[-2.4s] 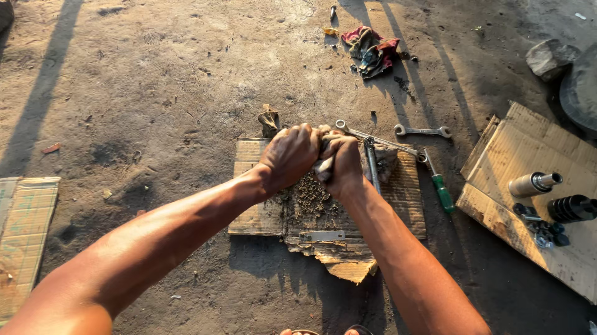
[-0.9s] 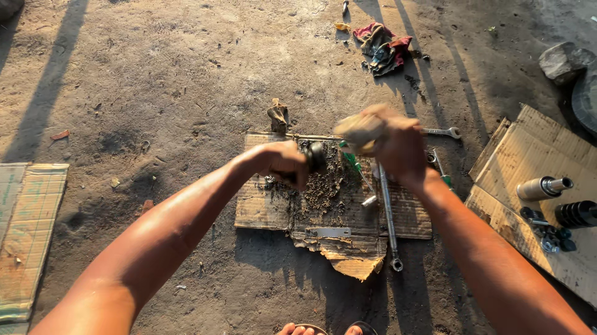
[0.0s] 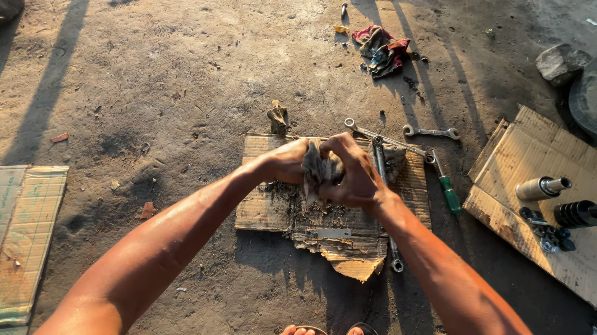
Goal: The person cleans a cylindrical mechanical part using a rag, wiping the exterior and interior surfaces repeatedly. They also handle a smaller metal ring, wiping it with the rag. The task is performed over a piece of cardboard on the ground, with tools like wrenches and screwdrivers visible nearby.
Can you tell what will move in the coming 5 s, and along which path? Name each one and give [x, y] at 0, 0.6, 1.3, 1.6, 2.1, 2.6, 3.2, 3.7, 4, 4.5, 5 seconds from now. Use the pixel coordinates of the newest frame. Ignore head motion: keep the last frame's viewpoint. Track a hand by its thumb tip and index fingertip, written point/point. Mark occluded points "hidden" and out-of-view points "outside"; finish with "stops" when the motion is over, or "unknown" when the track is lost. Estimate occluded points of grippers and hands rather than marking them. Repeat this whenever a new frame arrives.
black ribbed cylindrical part: hidden hidden [307, 139] [313, 140] [326, 143] [303, 132] [311, 135] [307, 133] [306, 138] [305, 135] [316, 149]
greasy grey-brown rag: [319, 169] [326, 148] [353, 139] [301, 136] [346, 126] [340, 127] [342, 131] [329, 136] [333, 134] [330, 137] [351, 144]
left hand: [323, 174]/[321, 169] [328, 170]/[320, 165] [309, 147]/[302, 136] [318, 154]/[317, 137] [333, 179]/[341, 152] [326, 155]/[322, 144] [333, 157]/[327, 144] [331, 158]/[327, 142] [324, 157]/[321, 146] [325, 151]/[321, 144] [336, 178]/[331, 162]
right hand: [324, 185]/[323, 149] [332, 132]/[328, 131] [358, 128]/[341, 125] [302, 142]/[309, 116] [352, 126]/[348, 109] [351, 131]/[346, 119] [341, 130]/[339, 127] [330, 142]/[332, 133] [331, 140]/[336, 134] [324, 142]/[331, 135] [358, 138]/[349, 127]

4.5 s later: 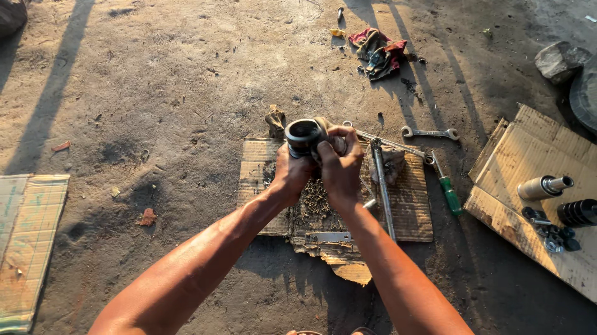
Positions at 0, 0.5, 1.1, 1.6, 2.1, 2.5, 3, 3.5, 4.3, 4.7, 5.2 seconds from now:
black ribbed cylindrical part: [302, 138] [314, 152] [326, 152] [370, 124] [279, 218] [297, 145] [304, 154] [310, 172] [315, 163] [300, 150] [293, 137]
greasy grey-brown rag: [327, 140] [348, 146] [329, 176] [352, 156] [287, 237] [328, 132] [325, 135] [317, 196] [343, 167] [337, 149] [334, 114]
left hand: [323, 154]/[318, 146] [334, 180]/[329, 165] [321, 194]/[325, 186] [303, 182]/[316, 156] [322, 146]/[326, 138] [336, 166]/[346, 170] [337, 201]/[341, 178] [280, 122]/[296, 130] [303, 134]/[311, 156] [286, 125]/[291, 142] [278, 111]/[283, 129]
right hand: [322, 145]/[328, 138] [354, 139]/[346, 129] [351, 145]/[331, 143] [393, 116]/[365, 111] [282, 182]/[272, 190] [322, 127]/[328, 132] [326, 130]/[325, 128] [330, 145]/[322, 145] [350, 135]/[349, 132] [366, 131]/[355, 121] [374, 115]/[363, 108]

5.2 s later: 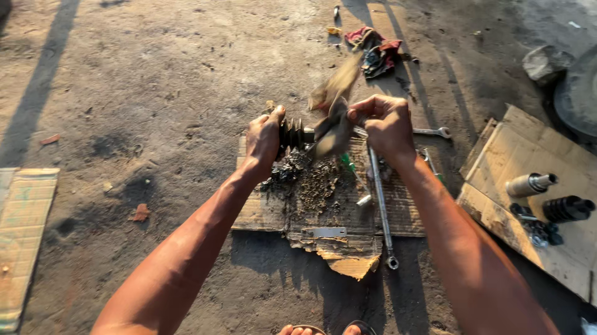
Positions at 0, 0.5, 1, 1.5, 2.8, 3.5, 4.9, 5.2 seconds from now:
black ribbed cylindrical part: [292, 134] [298, 151] hidden hidden [316, 163] [314, 156] [279, 153] [286, 145]
greasy grey-brown rag: [334, 112] [346, 135] [307, 141] [323, 150] [328, 156] [358, 146] [338, 139] [367, 142]
left hand: [278, 107]/[282, 125] [296, 122]/[295, 140] [297, 117]/[308, 148] [317, 121]/[316, 140] [312, 126]/[310, 146] [305, 134]/[311, 142] [291, 137]/[292, 132] [284, 118]/[285, 125]
right hand: [373, 113]/[363, 106] [377, 109]/[370, 110] [313, 165]/[313, 131] [326, 146]/[328, 135] [323, 157]/[317, 141] [377, 126]/[358, 124] [383, 107]/[375, 116] [390, 96]/[379, 99]

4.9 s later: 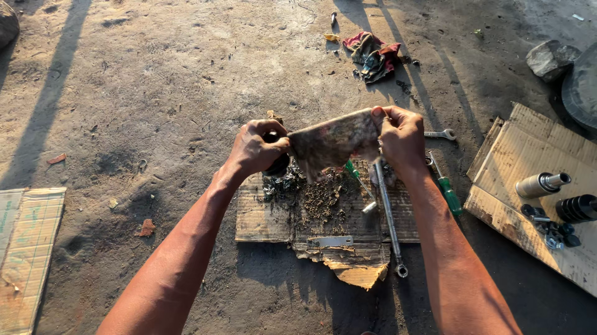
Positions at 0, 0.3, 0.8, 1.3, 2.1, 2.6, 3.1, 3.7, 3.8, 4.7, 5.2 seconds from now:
black ribbed cylindrical part: [276, 158] [282, 151] hidden hidden hidden hidden [324, 173] hidden hidden [338, 163] [335, 168]
greasy grey-brown rag: [334, 141] [361, 144] [305, 158] [323, 162] [317, 168] [324, 192] [337, 176] [325, 176] [325, 173] [340, 153] [326, 178]
left hand: [287, 142]/[288, 137] [279, 124]/[281, 131] [303, 127]/[304, 141] [313, 128]/[313, 133] [303, 135]/[304, 145] [320, 138]/[308, 146] [334, 171]/[331, 155] [316, 143]/[312, 154] [315, 142]/[310, 157] [332, 149]/[331, 138] [308, 136]/[311, 151]
right hand: [377, 108]/[370, 117] [382, 97]/[371, 100] [312, 152]/[314, 138] [328, 125]/[329, 131] [318, 144]/[318, 140] [330, 136]/[325, 137] [330, 143]/[322, 151] [332, 148]/[329, 149] [334, 149]/[328, 147] [341, 130]/[328, 137] [326, 146]/[327, 146]

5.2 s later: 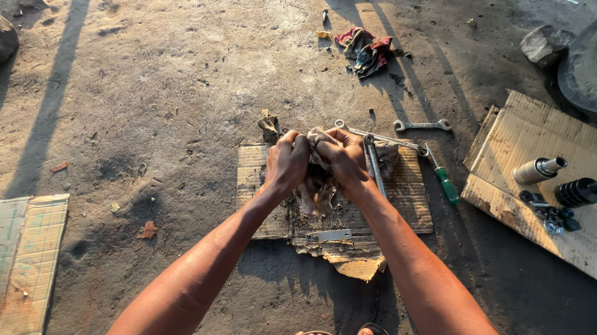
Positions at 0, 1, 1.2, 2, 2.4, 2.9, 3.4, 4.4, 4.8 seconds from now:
black ribbed cylindrical part: [326, 164] [321, 173] [309, 158] [320, 176] [299, 148] [303, 150] [308, 154] [318, 163] [306, 159]
greasy grey-brown rag: [318, 175] [331, 160] [344, 141] [329, 180] [341, 160] [331, 148] [312, 175] [321, 175] [312, 175]
left hand: [299, 134]/[304, 149] [316, 168]/[318, 154] [296, 162]/[297, 142] [322, 174]/[322, 151] [284, 133]/[288, 137] [289, 134]/[289, 143] [293, 140]/[298, 152] [302, 144]/[304, 140] [296, 124]/[290, 139]
right hand: [317, 143]/[318, 143] [322, 144]/[315, 143] [354, 129]/[335, 125] [317, 154]/[316, 155] [345, 135]/[338, 126] [340, 117]/[334, 114] [318, 160]/[314, 145] [327, 139]/[321, 142] [312, 133]/[309, 133]

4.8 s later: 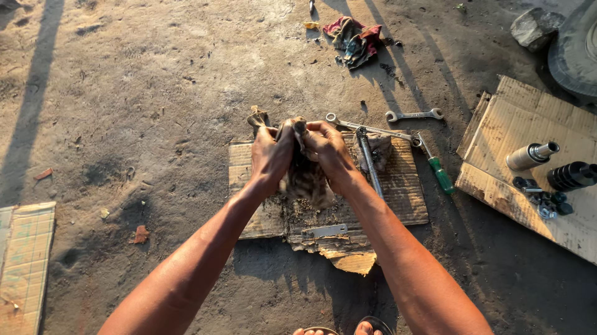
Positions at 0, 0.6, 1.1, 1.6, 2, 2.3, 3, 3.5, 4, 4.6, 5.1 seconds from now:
black ribbed cylindrical part: [299, 158] [305, 160] [310, 162] [316, 157] [298, 150] [303, 150] [313, 151] [311, 161] [289, 166] [302, 157] [292, 156]
greasy grey-brown rag: [306, 175] [304, 186] [326, 189] [319, 149] [316, 164] [306, 175] [309, 179] [321, 185] [293, 150] [332, 186] [348, 158]
left hand: [288, 123]/[283, 138] [291, 129]/[287, 145] [314, 149]/[306, 147] [314, 157]/[306, 133] [292, 132]/[290, 144] [292, 135]/[288, 148] [319, 134]/[303, 140] [306, 143]/[305, 139] [288, 133]/[300, 145] [300, 155]/[302, 144] [277, 132]/[297, 139]
right hand: [304, 132]/[302, 132] [309, 140]/[311, 141] [313, 152]/[312, 160] [326, 137]/[320, 138] [324, 135]/[316, 138] [308, 150]/[308, 143] [328, 129]/[334, 142] [328, 148]/[314, 145] [311, 147]/[315, 145] [318, 140]/[308, 143] [355, 129]/[348, 113]

